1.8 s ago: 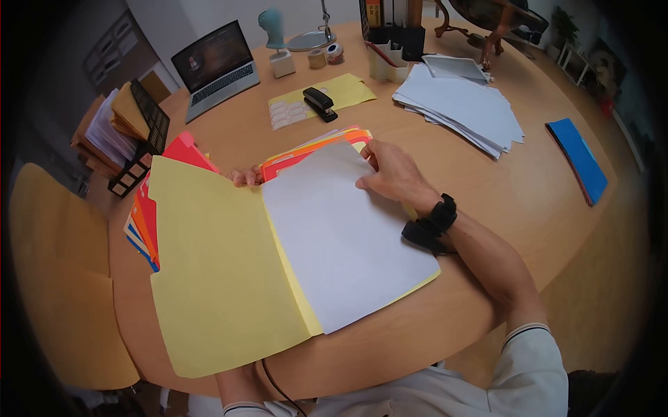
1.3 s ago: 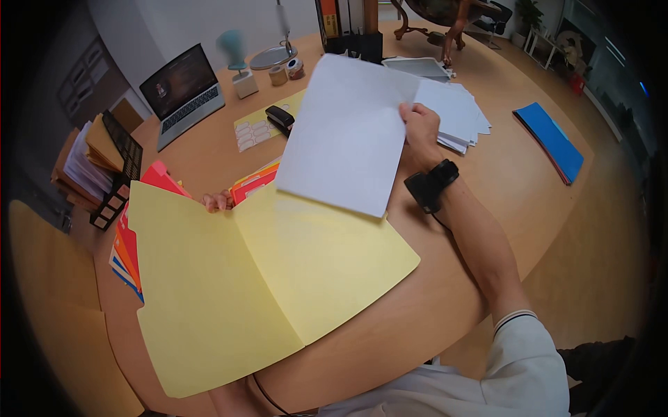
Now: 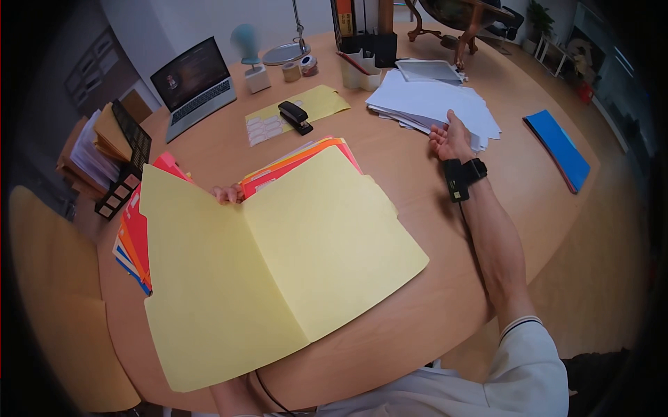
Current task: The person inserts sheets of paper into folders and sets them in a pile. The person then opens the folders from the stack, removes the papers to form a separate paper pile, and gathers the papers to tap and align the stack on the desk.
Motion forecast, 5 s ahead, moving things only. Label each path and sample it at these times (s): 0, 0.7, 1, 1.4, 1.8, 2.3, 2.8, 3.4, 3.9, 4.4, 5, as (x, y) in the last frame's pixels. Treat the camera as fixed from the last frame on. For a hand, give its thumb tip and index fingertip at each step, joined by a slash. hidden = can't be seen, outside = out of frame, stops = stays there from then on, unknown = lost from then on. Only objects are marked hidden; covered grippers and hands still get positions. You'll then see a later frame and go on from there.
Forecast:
yellow file folder: (273, 269) (330, 243) (329, 247) (324, 245) (310, 180) (183, 137) (158, 206) (153, 214) stops
pink-red file folder: (292, 166) (292, 166) (292, 166) (292, 166) (292, 166) (292, 166) (292, 166) (324, 236) (331, 232) (332, 228) (320, 238)
left hand: (228, 187)/(240, 190) (249, 180)/(247, 175) (253, 182)/(248, 173) (247, 180)/(249, 175) (243, 180)/(252, 176) (182, 175)/(197, 168) (139, 230)/(136, 232) (182, 186)/(178, 180) (272, 192)/(269, 175) (260, 184)/(264, 173) (231, 180)/(254, 183)
right hand: (452, 110)/(444, 124) (353, 158)/(375, 180) (356, 176)/(372, 177) (356, 194)/(371, 190) (367, 130)/(367, 140) (372, 124)/(361, 131) (355, 160)/(352, 160) (359, 166)/(357, 159) (353, 167)/(355, 160) (351, 160)/(352, 150) (321, 198)/(299, 157)

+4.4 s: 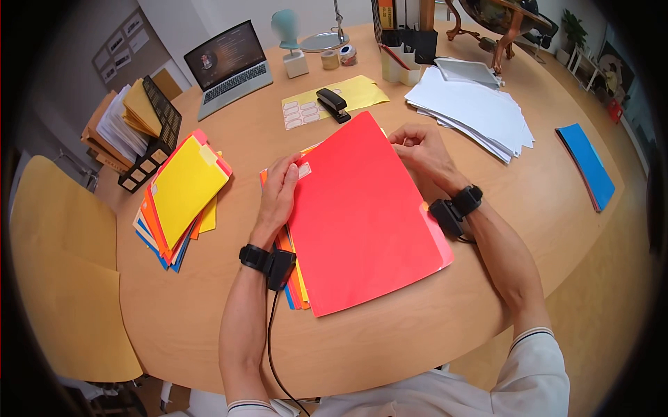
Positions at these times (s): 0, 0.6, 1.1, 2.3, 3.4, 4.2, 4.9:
pink-red file folder: (363, 219) (351, 228) (277, 261) (300, 255) stops
white paper sheet: hidden hidden (354, 240) (403, 106) (466, 105) (466, 105) (471, 106)
left hand: (295, 167)/(299, 157) (266, 161)/(289, 166) (244, 180)/(263, 185) (285, 173)/(299, 175) (313, 179)/(318, 175) (315, 186)/(315, 177) (296, 183)/(290, 174)
right hand: (389, 152)/(390, 143) (358, 187)/(339, 143) (370, 192)/(381, 151) (445, 121)/(445, 118) (469, 133)/(458, 129) (438, 107)/(421, 117) (436, 64)/(415, 75)

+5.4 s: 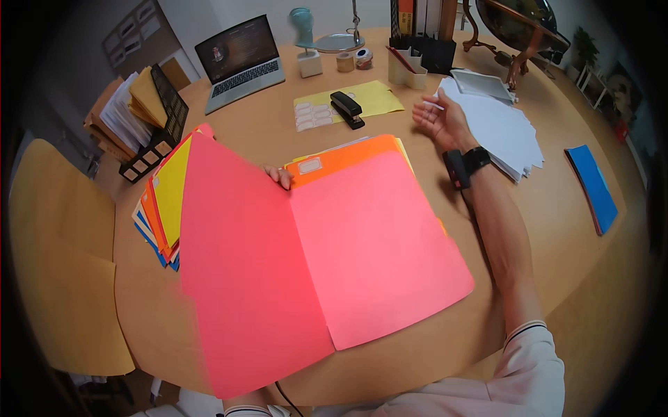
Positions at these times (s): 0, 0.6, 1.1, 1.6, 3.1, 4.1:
pink-red file folder: (309, 266) (395, 261) (397, 266) (395, 241) (203, 183) (203, 183)
orange file folder: (342, 157) (342, 157) (342, 157) (342, 157) (381, 238) (383, 236)
left hand: (306, 199)/(297, 185) (338, 213)/(314, 183) (351, 218)/(325, 194) (340, 197)/(313, 178) (221, 153)/(229, 145) (318, 174)/(316, 155)
right hand: (442, 88)/(425, 97) (422, 116)/(414, 124) (408, 136)/(412, 149) (427, 168)/(431, 172) (412, 150)/(413, 154) (391, 155)/(408, 148)

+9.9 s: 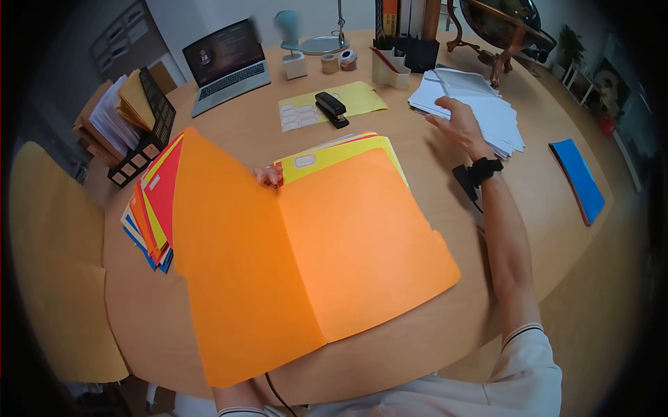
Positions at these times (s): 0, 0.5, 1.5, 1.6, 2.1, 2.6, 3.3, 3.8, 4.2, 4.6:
orange file folder: hidden (351, 232) (352, 210) (343, 188) (250, 138) (182, 189) (190, 188) stops
yellow file folder: (334, 155) (334, 155) (334, 155) (334, 155) (334, 155) (334, 155) (353, 234) (351, 229) (351, 234) (340, 234)
right hand: (429, 117)/(436, 106) (389, 124)/(393, 140) (384, 143)/(396, 152) (389, 131)/(394, 140) (390, 127)/(380, 133) (383, 138)/(378, 141) (385, 151)/(382, 141) (373, 146)/(382, 153) (367, 153)/(378, 159) (369, 164)/(378, 159)

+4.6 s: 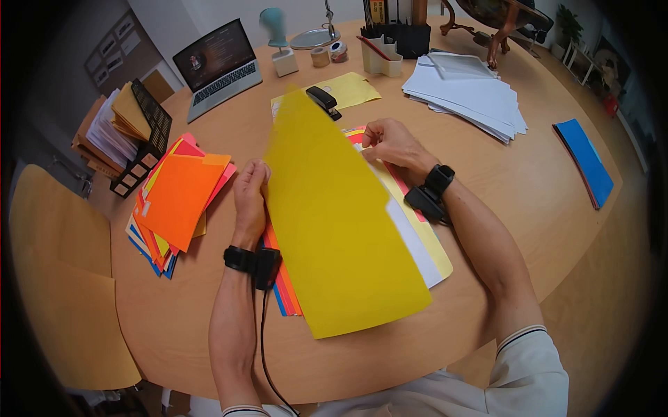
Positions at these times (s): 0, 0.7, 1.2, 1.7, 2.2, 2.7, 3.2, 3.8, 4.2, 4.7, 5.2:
yellow file folder: (339, 229) (284, 261) (285, 265) (288, 261) (288, 261) (335, 238) (353, 243) (362, 238) (326, 213) (304, 199) (236, 149)
white paper sheet: (412, 240) (353, 231) (350, 194) (407, 126) (467, 97) (463, 92) stops
left hand: (256, 163)/(270, 169) (219, 184)/(238, 183) (229, 178)/(247, 179) (228, 180)/(245, 183) (229, 183)/(244, 187) (261, 166)/(267, 173) (291, 179)/(280, 173) (298, 189)/(274, 193) (264, 166)/(252, 189) (247, 167)/(252, 161) (239, 163)/(245, 155)
right hand: (362, 157)/(372, 151) (364, 157)/(367, 137) (386, 136)/(387, 128) (468, 105)/(467, 110) (511, 119)/(522, 115) (501, 102)/(522, 108) (504, 95)/(516, 95) (368, 140)/(376, 144) (378, 164)/(389, 165) (382, 145)/(390, 147) (380, 127)/(371, 126)

